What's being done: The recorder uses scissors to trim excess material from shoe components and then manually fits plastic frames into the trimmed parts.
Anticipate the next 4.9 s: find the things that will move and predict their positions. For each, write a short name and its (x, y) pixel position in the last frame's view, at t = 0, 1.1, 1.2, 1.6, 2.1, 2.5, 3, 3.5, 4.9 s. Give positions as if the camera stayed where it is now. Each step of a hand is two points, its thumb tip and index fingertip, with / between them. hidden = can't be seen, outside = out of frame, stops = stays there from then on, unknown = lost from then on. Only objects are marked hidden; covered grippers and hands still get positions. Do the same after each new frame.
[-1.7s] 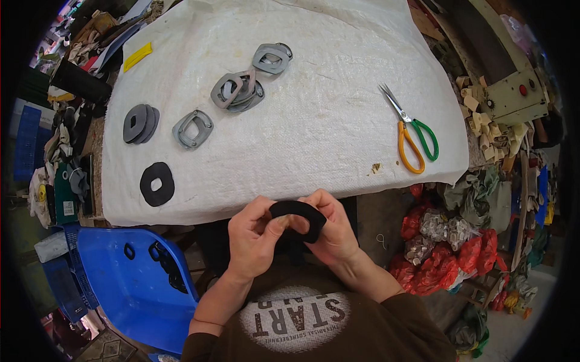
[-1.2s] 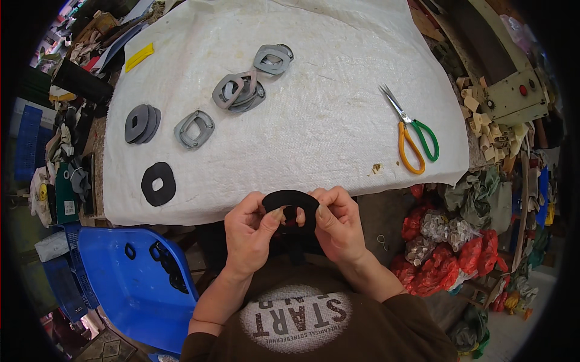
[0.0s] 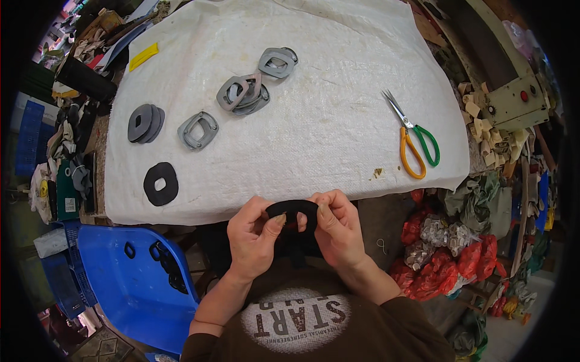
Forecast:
black fabric-covered buckle frame: (292, 213) (294, 214) (294, 215) (295, 221) (290, 218) (299, 226) (300, 216) (291, 203) (296, 223)
left hand: (284, 216)/(282, 215) (287, 216)/(283, 212) (289, 216)/(284, 212) (295, 222)/(288, 218) (292, 218)/(287, 212) (299, 227)/(293, 219) (297, 219)/(289, 215) (297, 209)/(291, 201) (286, 212)/(290, 214)
right hand: (320, 207)/(315, 210) (323, 206)/(317, 210) (323, 207)/(318, 212) (326, 209)/(315, 216) (318, 207)/(316, 217) (309, 213)/(297, 214) (318, 215)/(310, 207) (311, 206)/(309, 200) (316, 215)/(305, 214)

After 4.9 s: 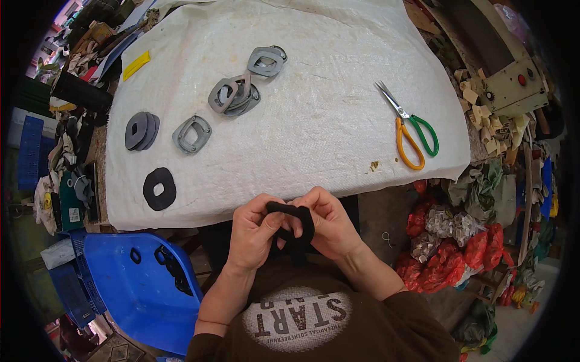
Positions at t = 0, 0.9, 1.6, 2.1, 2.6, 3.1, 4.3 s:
left hand: (279, 211)/(285, 212) (272, 208)/(277, 208) (278, 215)/(283, 211) (290, 223)/(290, 218) (274, 228)/(282, 218) (273, 228)/(280, 216) (284, 226)/(281, 220)
right hand: (310, 212)/(300, 212) (310, 212)/(305, 205) (317, 202)/(312, 208) (312, 213)/(301, 208) (310, 228)/(313, 219) (308, 226)/(314, 218) (308, 228)/(311, 223)

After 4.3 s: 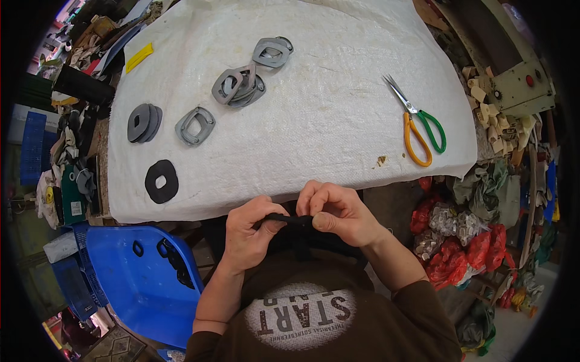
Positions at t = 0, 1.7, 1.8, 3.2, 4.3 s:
black fabric-covered buckle frame: (290, 221) (295, 227) (296, 227) (302, 223) (303, 205)
left hand: (288, 220)/(285, 214) (293, 225)/(290, 219) (294, 225)/(290, 218) (295, 223)/(294, 217) (297, 206)/(299, 201)
right hand: (313, 223)/(316, 218) (321, 217)/(317, 220) (321, 218)/(317, 221) (316, 212)/(308, 197) (321, 197)/(313, 194)

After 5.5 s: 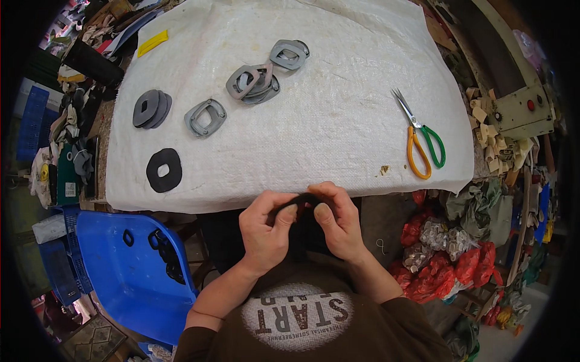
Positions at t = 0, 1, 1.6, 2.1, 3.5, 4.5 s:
black fabric-covered buckle frame: (299, 203) (301, 204) (302, 200) (298, 201) (307, 196) (286, 218)
left hand: (296, 205)/(297, 200) (298, 205)/(293, 199) (290, 202)/(294, 191) (284, 202)/(293, 199) (286, 205)/(286, 175) (295, 204)/(295, 217)
right hand: (316, 204)/(312, 198) (308, 207)/(313, 200) (307, 206)/(307, 195) (301, 207)/(307, 204) (318, 207)/(310, 188) (304, 203)/(302, 209)

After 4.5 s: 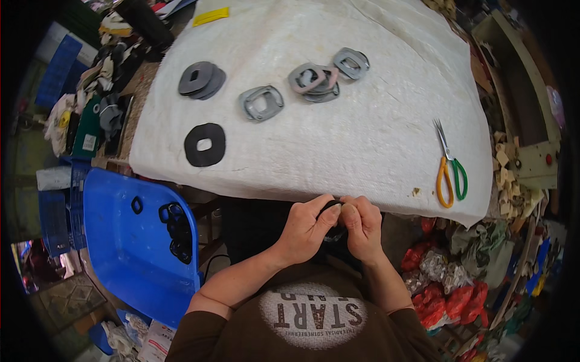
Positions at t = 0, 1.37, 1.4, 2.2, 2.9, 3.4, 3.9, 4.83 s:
black fabric-covered buckle frame: (333, 217) (171, 216) (177, 212) (167, 212) stops
flat black fabric piece with hole: (205, 145) (338, 161) (338, 161) (327, 157) (330, 165) stops
gray square buckle frame: (350, 63) (350, 63) (350, 63) (357, 62) (355, 138) (330, 128) (339, 153) (337, 160)
gray square buckle frame: hidden hidden hidden (358, 64) (364, 133) (363, 120) stops
left hand: (338, 206)/(331, 218) (178, 212)/(166, 202) (186, 206)/(176, 194) (340, 198)/(352, 164) (341, 142)/(341, 126) (318, 130)/(318, 129) (325, 152)/(327, 153) (302, 181)/(307, 172)
right hand: (344, 206)/(338, 212) (356, 182)/(353, 170) (353, 184)/(352, 171) (366, 73)/(369, 66) (374, 138)/(374, 120) (371, 108)/(372, 105) (345, 180)/(353, 141) (340, 185)/(348, 151)

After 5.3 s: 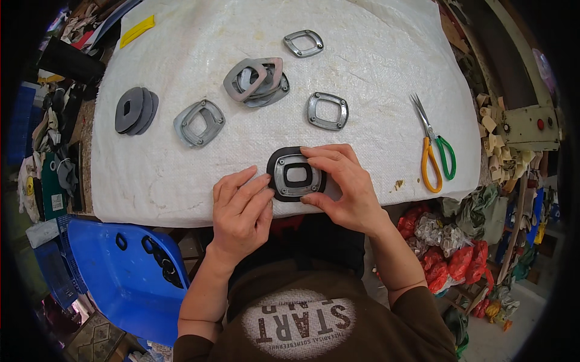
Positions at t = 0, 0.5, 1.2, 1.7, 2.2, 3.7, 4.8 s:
flat black fabric piece with hole: (295, 174) (295, 174) (295, 174) (295, 174) (295, 174) (295, 206) (309, 237)
gray square buckle frame: (297, 176) (297, 175) (297, 174) (297, 174) (297, 174) (298, 221) (313, 251)
right hand: (310, 199)/(310, 161) (311, 198)/(310, 162) (311, 197)/(310, 162) (310, 197)/(311, 161) (311, 197)/(309, 162) (315, 244)/(320, 215) (356, 224)/(324, 201)

